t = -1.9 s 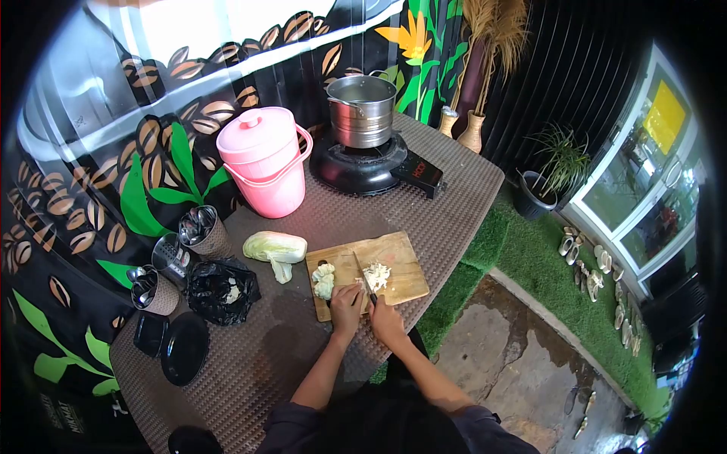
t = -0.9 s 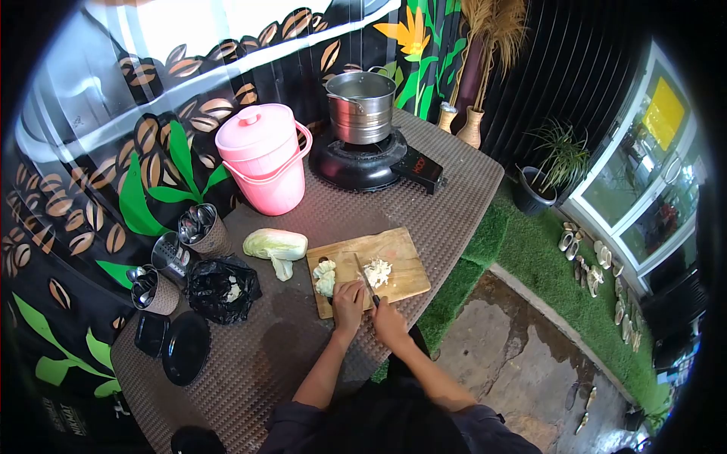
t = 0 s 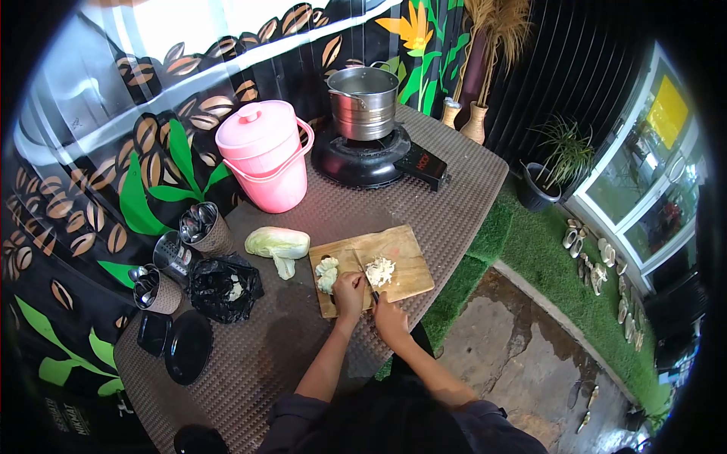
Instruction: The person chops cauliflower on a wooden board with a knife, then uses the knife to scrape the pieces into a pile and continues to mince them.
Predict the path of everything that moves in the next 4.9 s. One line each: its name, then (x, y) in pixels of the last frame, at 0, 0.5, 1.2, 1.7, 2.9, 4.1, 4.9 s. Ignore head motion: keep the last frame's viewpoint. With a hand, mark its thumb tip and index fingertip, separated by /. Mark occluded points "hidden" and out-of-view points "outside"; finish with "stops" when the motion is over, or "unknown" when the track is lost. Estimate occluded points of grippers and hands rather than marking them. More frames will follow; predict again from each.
kitchen knife with black handle: (368, 280) (368, 280) (369, 278) (366, 281) (374, 276) (375, 267) (370, 272)
right hand: (373, 302)/(383, 300) (373, 303)/(385, 303) (373, 298)/(384, 296) (369, 301)/(381, 301) (380, 297)/(391, 295) (379, 283)/(390, 285) (372, 289)/(384, 289)

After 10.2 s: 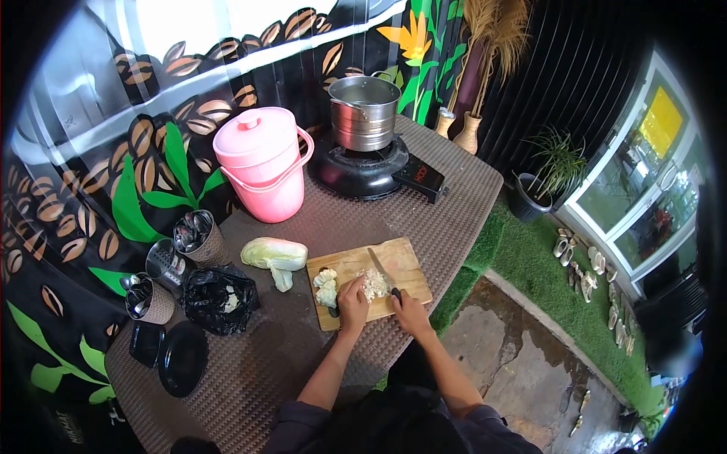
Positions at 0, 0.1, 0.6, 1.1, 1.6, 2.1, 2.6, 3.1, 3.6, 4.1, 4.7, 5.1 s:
kitchen knife with black handle: (386, 278) (382, 280) (379, 282) (381, 286) (378, 289) (376, 289) (378, 287) (391, 273) (394, 285) (384, 285) (379, 282) (377, 284)
left hand: (361, 289)/(363, 276) (360, 288)/(362, 275) (366, 286)/(365, 277) (369, 287)/(368, 280) (369, 288)/(368, 282) (368, 288)/(367, 282) (367, 289)/(367, 282) (365, 287)/(366, 280) (353, 287)/(349, 271) (361, 289)/(361, 280) (372, 292)/(367, 284) (370, 294)/(368, 288)
right hand: (394, 295)/(402, 297) (388, 297)/(398, 297) (384, 300)/(394, 300) (385, 305)/(395, 304) (383, 310)/(393, 310) (379, 308)/(390, 307) (383, 307)/(394, 306) (403, 282)/(405, 286) (411, 291)/(418, 286) (390, 300)/(399, 304) (385, 299)/(395, 302) (381, 302)/(391, 306)

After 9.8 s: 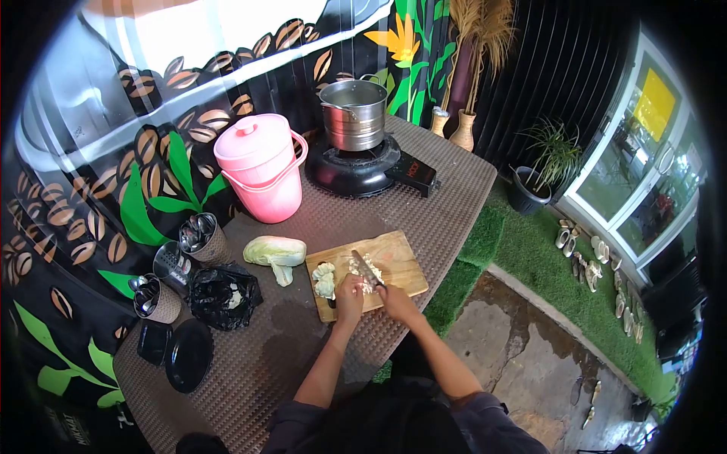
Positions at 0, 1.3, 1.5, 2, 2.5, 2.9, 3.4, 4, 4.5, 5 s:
kitchen knife with black handle: (371, 276) (374, 282) (378, 272) (379, 280) (373, 277) (372, 281) (393, 275) (378, 271) (374, 276) (370, 279)
left hand: (359, 283)/(359, 281) (366, 283)/(362, 277) (369, 282)/(365, 276) (364, 282)/(363, 278) (357, 283)/(357, 277) (354, 282)/(352, 270) (350, 273)/(351, 252) (360, 276)/(363, 270) stops
right hand: (376, 286)/(384, 293) (375, 299)/(386, 303) (384, 283)/(394, 288) (384, 294)/(395, 298) (375, 292)/(386, 298) (372, 296)/(384, 300) (399, 288)/(405, 292) (380, 280)/(392, 286) (376, 290)/(387, 296) (371, 294)/(382, 298)

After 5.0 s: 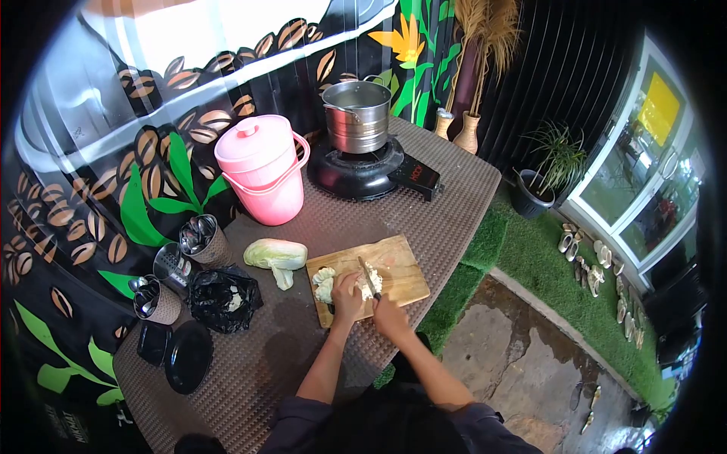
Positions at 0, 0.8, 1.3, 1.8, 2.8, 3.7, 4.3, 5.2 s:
kitchen knife with black handle: (371, 285) (370, 282) (366, 287) (364, 285) (374, 280) (372, 282) (392, 277) (373, 284)
left hand: (356, 286)/(360, 275) (358, 284)/(356, 281) (358, 283)/(350, 274) (357, 284)/(351, 279) (353, 284)/(352, 280) (361, 283)/(361, 281) (369, 304)/(360, 289) (361, 290)/(361, 288)
right hand: (372, 300)/(383, 304) (370, 299)/(382, 298) (368, 302)/(380, 306) (366, 300)/(377, 304) (380, 292)/(391, 294) (374, 297)/(387, 297) (396, 290)/(403, 294) (372, 298)/(382, 301)

